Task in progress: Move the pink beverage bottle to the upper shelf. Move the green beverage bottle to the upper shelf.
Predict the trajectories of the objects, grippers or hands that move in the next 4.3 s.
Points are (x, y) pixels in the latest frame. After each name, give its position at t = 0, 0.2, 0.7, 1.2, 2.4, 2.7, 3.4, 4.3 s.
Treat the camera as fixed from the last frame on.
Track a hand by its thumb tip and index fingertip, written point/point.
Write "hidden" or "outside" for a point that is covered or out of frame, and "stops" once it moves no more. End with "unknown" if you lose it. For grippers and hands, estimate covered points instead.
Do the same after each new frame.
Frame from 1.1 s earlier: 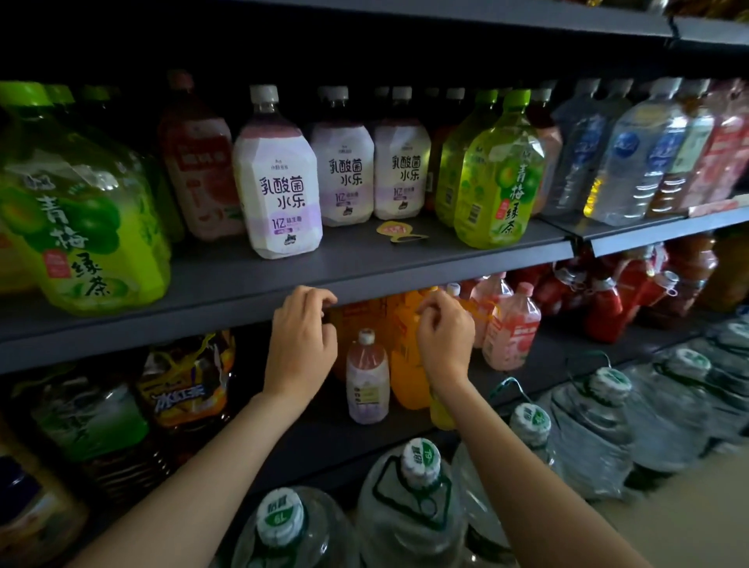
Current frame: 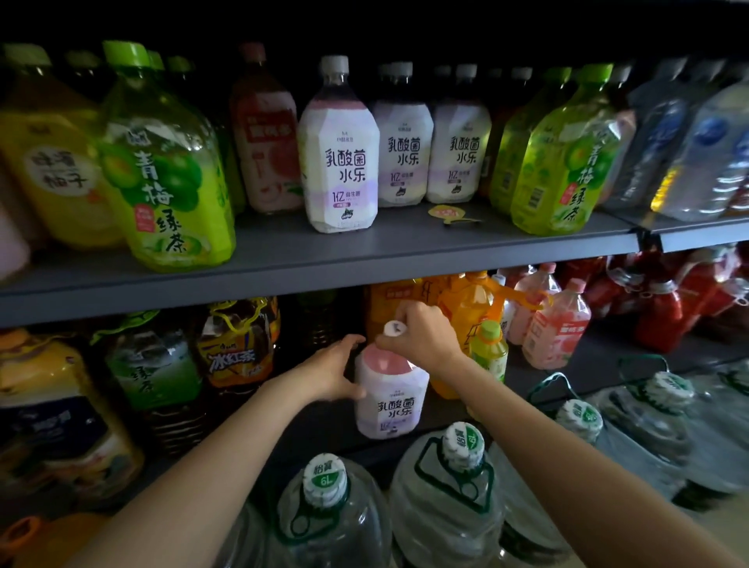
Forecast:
pink beverage bottle with white and purple label: (390, 388) (379, 364) (402, 155) (418, 155) stops
left hand: (369, 394)/(365, 336) (375, 381)/(377, 330) (421, 149)/(393, 123) (360, 182)/(367, 134) (395, 201)/(418, 152) (461, 229)/(479, 177) (478, 234)/(491, 173) (318, 237)/(322, 171)
right hand: (374, 337)/(397, 331) (354, 302)/(387, 297) (411, 127)/(431, 86) (396, 204)/(458, 146) (447, 182)/(451, 189) (510, 196)/(511, 194) (538, 204)/(546, 191) (335, 174)/(347, 153)

